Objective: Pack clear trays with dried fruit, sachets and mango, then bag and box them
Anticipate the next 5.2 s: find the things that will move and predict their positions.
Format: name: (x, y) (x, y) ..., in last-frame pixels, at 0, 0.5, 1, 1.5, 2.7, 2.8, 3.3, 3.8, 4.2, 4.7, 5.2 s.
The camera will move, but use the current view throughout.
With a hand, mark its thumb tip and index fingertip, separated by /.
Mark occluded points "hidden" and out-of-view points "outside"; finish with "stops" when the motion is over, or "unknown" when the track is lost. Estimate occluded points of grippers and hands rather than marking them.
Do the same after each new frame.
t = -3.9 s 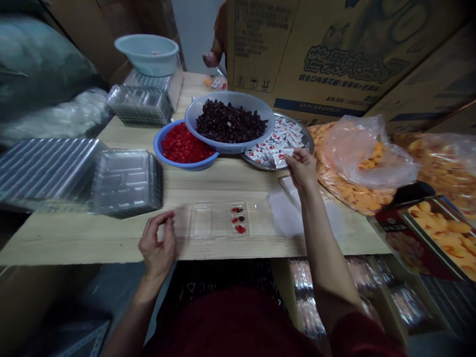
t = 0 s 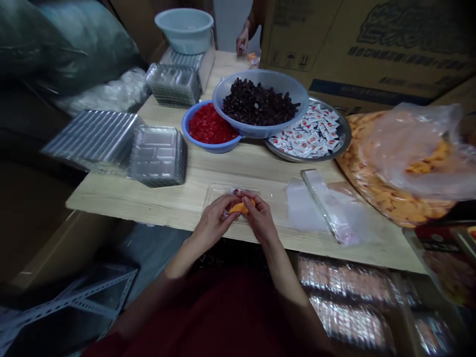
orange mango pieces: (240, 206) (260, 204) (254, 209) (249, 203) (217, 194) stops
left hand: (242, 211)/(244, 201) (214, 195)/(207, 191) (218, 195)/(217, 190) (238, 207)/(240, 200) (211, 201)/(210, 199) (212, 200)/(210, 199) (213, 196)/(217, 189) (186, 177)/(187, 164) (151, 180)/(154, 175) (159, 172)/(158, 180) (161, 173)/(157, 180)
right hand: (242, 200)/(241, 194) (259, 203)/(260, 191) (253, 207)/(253, 197) (258, 193)/(251, 190) (226, 196)/(219, 188) (227, 196)/(220, 188) (223, 193)/(220, 183) (255, 199)/(248, 202) (220, 191)/(221, 188) (164, 185)/(165, 187) (164, 181)/(164, 183)

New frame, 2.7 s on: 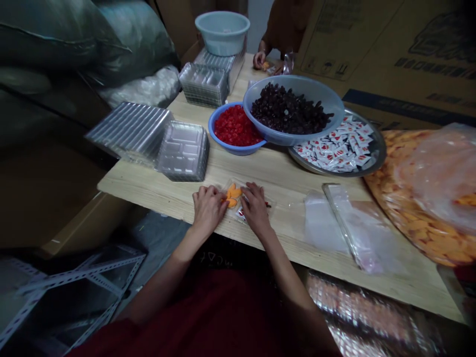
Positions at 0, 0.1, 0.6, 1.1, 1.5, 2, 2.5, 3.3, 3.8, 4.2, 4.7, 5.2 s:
clear plastic lid: (183, 148) (183, 148) (183, 148) (183, 148) (183, 148) (183, 148) (183, 148) (184, 154) (222, 206) (243, 217) (273, 247) (258, 245)
left hand: (228, 202)/(227, 200) (229, 201)/(227, 199) (232, 198)/(237, 191) (210, 176)/(212, 164) (176, 174)/(179, 170) (184, 168)/(182, 175) (185, 169)/(180, 174) (187, 181)/(191, 183) (216, 229)/(222, 231) (225, 211)/(225, 203) (290, 248)/(278, 238) (269, 230)/(265, 231)
right hand: (243, 199)/(237, 190) (244, 199)/(238, 190) (242, 196)/(240, 186) (276, 207)/(267, 209) (241, 194)/(241, 191) (187, 180)/(187, 182) (187, 177)/(186, 179) (198, 168)/(191, 167) (223, 202)/(222, 192) (261, 219)/(263, 206) (288, 225)/(268, 201) unknown

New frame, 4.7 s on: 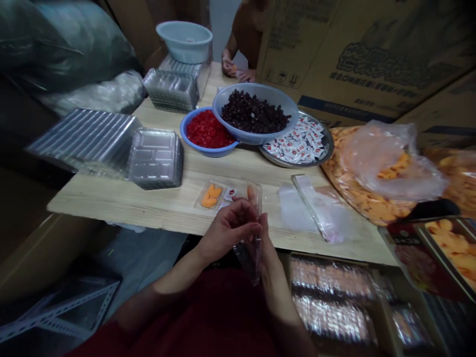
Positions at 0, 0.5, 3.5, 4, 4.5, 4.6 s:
clear plastic lid: (253, 234) (241, 237) (217, 235) (227, 215) (245, 220) (245, 221)
clear plastic lid: hidden hidden (213, 230) (146, 150) (158, 154) (157, 153)
left hand: (263, 227)/(254, 222) (247, 219)/(244, 221) (223, 231)/(222, 232) (150, 140)/(148, 142) (173, 149)/(169, 148) (171, 147)/(168, 147)

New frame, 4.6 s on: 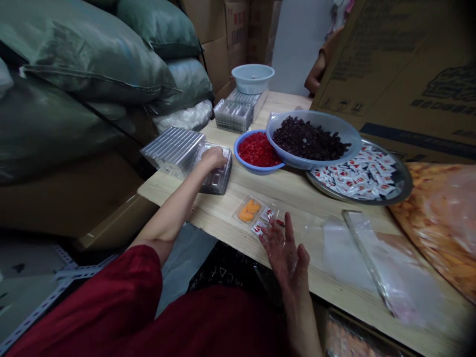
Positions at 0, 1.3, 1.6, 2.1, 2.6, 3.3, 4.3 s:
clear compartment tray: (261, 218) (265, 223) (275, 239) (278, 252) (267, 228) (286, 225) (295, 242)
white and red sachets: (263, 220) (265, 223) (276, 239) (281, 256) (271, 229) (291, 225) (301, 245)
orange mango pieces: (249, 210) (249, 217) (258, 230) (260, 240) (248, 227) (268, 226) (279, 242)
clear plastic lid: (281, 246) (265, 223) (275, 239) (277, 253) (266, 227) (284, 225) (293, 242)
clear packaging bag: (350, 253) (350, 253) (350, 253) (350, 253) (351, 249) (351, 246) (333, 246)
left hand: (224, 160)/(221, 159) (243, 217)/(241, 216) (257, 231)/(251, 225) (263, 247)/(266, 243) (253, 231)/(256, 225) (274, 227)/(274, 223) (287, 246)/(285, 245)
right hand: (302, 243)/(286, 215) (283, 230)/(288, 219) (290, 247)/(307, 234) (303, 260)/(301, 251) (320, 252)/(313, 248) (322, 241)/(322, 253) (316, 237)/(313, 242)

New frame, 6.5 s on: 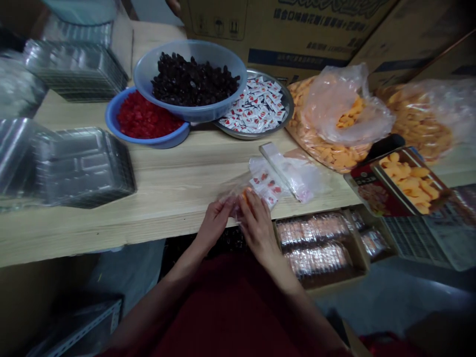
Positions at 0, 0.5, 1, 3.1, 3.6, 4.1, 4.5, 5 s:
clear compartment tray: (258, 189) (350, 228) (393, 252) hidden hidden hidden hidden hidden
orange mango pieces: (246, 195) (378, 236) (401, 265) hidden hidden hidden hidden hidden
clear plastic lid: (258, 189) (350, 228) (393, 252) hidden hidden hidden hidden hidden
clear packaging bag: (257, 190) (352, 229) (393, 252) hidden hidden hidden hidden hidden
clear compartment tray: hidden hidden hidden hidden hidden outside outside (53, 223)
left hand: (235, 199)/(242, 207) (220, 204)/(219, 198) (228, 204)/(223, 199) (85, 201)/(85, 200) outside outside outside (165, 230)/(171, 227)
right hand: (242, 222)/(240, 197) (425, 254)/(407, 238) (418, 280)/(407, 277) unknown

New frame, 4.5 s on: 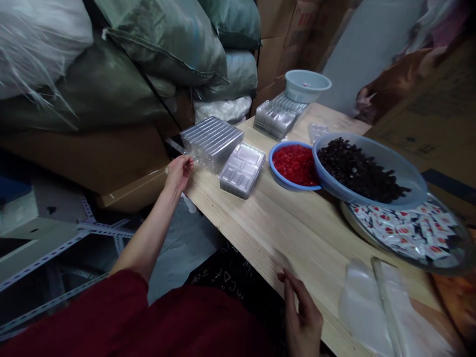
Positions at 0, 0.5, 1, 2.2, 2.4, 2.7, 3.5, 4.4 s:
clear compartment tray: (190, 155) (293, 233) (317, 251) (357, 269) stops
dark and red dried fruit pieces: hidden hidden hidden hidden (354, 176) (369, 156) (342, 261) (342, 261)
left hand: (189, 158)/(188, 159) (266, 256)/(266, 256) (282, 181)/(282, 177) (348, 169)/(343, 166) (340, 173)/(341, 170) (349, 155)/(352, 151) (319, 232)/(316, 231) (295, 163)/(294, 163)
right hand: (287, 289)/(285, 275) (302, 254)/(306, 242) (308, 280)/(323, 268) (317, 285)/(316, 270) (318, 286)/(316, 271) (319, 289)/(318, 274) (296, 279)/(299, 268) (291, 275)/(294, 271)

